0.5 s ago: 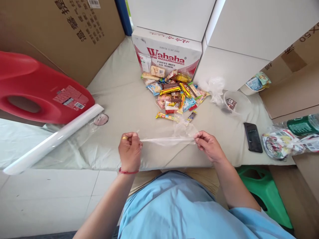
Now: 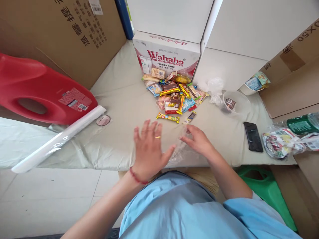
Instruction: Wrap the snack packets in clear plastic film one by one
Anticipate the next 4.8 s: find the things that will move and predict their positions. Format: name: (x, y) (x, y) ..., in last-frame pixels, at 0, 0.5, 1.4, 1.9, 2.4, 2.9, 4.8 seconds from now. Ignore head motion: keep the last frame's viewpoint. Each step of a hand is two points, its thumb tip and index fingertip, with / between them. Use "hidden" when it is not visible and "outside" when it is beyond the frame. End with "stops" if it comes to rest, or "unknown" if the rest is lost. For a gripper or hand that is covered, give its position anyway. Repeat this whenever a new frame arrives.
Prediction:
clear plastic film sheet: (178, 146) (171, 141) (182, 144) (177, 143) (177, 143) (178, 146) (171, 146)
brown snack packet: (175, 97) (175, 97) (175, 97) (175, 97) (175, 97) (175, 97) (170, 78)
left hand: (172, 146)/(164, 126) (151, 135)/(151, 140) (159, 150)/(161, 142) (156, 152)/(158, 142) (161, 138)/(162, 130) (159, 137)/(157, 124) (157, 138)/(157, 127)
right hand: (181, 137)/(182, 130) (187, 125)/(190, 131) (213, 132)/(212, 129) (174, 117)/(172, 119) (179, 110)/(176, 106) (208, 142)/(209, 130) (171, 88)/(171, 82)

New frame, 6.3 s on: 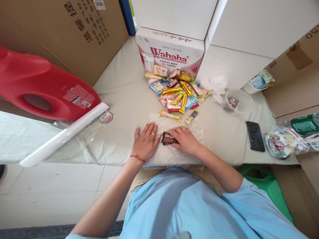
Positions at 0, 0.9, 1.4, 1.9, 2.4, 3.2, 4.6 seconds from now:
clear plastic film sheet: (173, 146) (174, 139) (179, 137) (166, 137) (161, 136) (181, 141) (164, 132)
brown snack packet: (169, 138) (173, 139) (173, 139) (169, 137) (169, 137) (173, 137) (164, 132)
left hand: (159, 136)/(158, 125) (147, 136)/(148, 137) (157, 136)/(160, 132) (169, 140)/(173, 136) (152, 132)/(149, 130) (177, 151)/(180, 137) (148, 144)/(152, 142)
right hand: (172, 145)/(168, 133) (198, 140)/(196, 144) (185, 119)/(186, 114) (175, 144)/(174, 145) (177, 146)/(173, 149) (194, 142)/(194, 134) (164, 138)/(165, 128)

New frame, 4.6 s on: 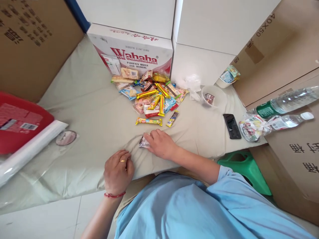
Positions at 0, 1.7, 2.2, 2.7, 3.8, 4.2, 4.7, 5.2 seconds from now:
clear plastic film sheet: (145, 141) hidden hidden (217, 100) stops
brown snack packet: (145, 141) hidden hidden (217, 100) stops
clear plastic film sheet: hidden hidden hidden (194, 88) (169, 153) (169, 155) (166, 156) (165, 154)
left hand: (128, 158)/(133, 155) (136, 155)/(137, 155) (135, 156)/(137, 155) (134, 156)/(137, 156) (156, 147)/(151, 152) (165, 158)/(154, 146) (161, 155)/(159, 156) (156, 151)/(159, 153)

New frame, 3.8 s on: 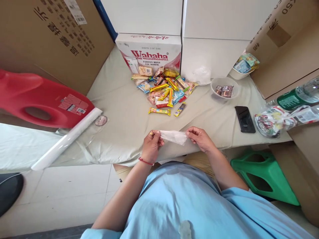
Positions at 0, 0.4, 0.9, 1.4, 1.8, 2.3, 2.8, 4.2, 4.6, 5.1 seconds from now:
clear plastic film sheet: (173, 137) (172, 138) (169, 138) (165, 134) (163, 126) (170, 130) (172, 133) (157, 138) (159, 133) (160, 134)
left hand: (161, 130)/(159, 135) (169, 139)/(161, 131) (165, 137)/(165, 139) (160, 131)/(164, 136) (144, 127)/(144, 133) (148, 125)/(147, 130) (147, 124)/(147, 129) (132, 124)/(133, 126) (145, 133)/(153, 125) (135, 146)/(137, 141)
right hand: (186, 133)/(187, 135) (184, 131)/(186, 133) (177, 129)/(179, 131) (173, 127)/(176, 128) (190, 120)/(194, 120) (194, 121)/(192, 120) (167, 141)/(166, 136) (176, 119)/(180, 121) (179, 120)/(184, 123) (185, 120)/(189, 123)

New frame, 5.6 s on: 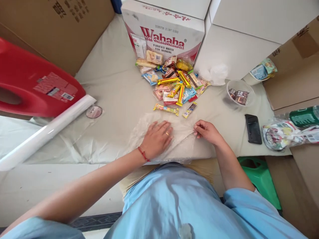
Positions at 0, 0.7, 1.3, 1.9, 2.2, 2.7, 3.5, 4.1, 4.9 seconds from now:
clear plastic film sheet: (167, 138) (172, 138) (172, 138) (172, 138) (172, 138) (172, 138) (172, 138) (162, 143) (171, 131)
blue snack packet: (189, 94) (187, 95) (209, 99) (204, 111) (172, 123) (164, 132) (161, 134) (166, 133) (170, 132)
left hand: (171, 135)/(173, 130) (159, 134)/(157, 123) (158, 134)/(158, 123) (159, 134)/(157, 123) (156, 133)/(157, 121) (157, 134)/(160, 122) (149, 131)/(149, 121) (134, 141)/(139, 140) (162, 134)/(168, 130)
right hand: (191, 128)/(195, 130) (189, 99)/(184, 89) (213, 97)/(212, 100) (210, 114)/(205, 111) (180, 126)/(176, 125) (166, 134)/(161, 124) (162, 147)/(160, 129) (186, 148)/(183, 150) (176, 114)/(177, 107)

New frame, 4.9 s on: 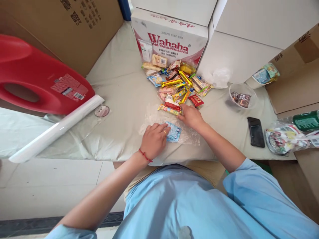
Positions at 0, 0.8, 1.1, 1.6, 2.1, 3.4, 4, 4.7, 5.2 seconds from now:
clear plastic film sheet: (173, 131) (161, 132) (166, 133) (175, 134) (157, 132) hidden (234, 95) stops
blue snack packet: (172, 132) (168, 133) (169, 133) (168, 132) (157, 132) hidden (234, 95) stops
clear plastic film sheet: hidden hidden hidden hidden hidden hidden (220, 76) (184, 128) (167, 132)
left hand: (165, 134)/(171, 130) (151, 127)/(145, 125) (159, 131)/(158, 132) (175, 149)/(180, 140) (173, 151)/(178, 146) (147, 138)/(150, 135) (146, 139)/(150, 136) (180, 132)/(178, 129) (166, 129)/(164, 135)
right hand: (178, 115)/(179, 108) (176, 140)/(164, 139) (175, 141)/(166, 141) (190, 137)/(191, 133) (160, 128)/(161, 127) unknown

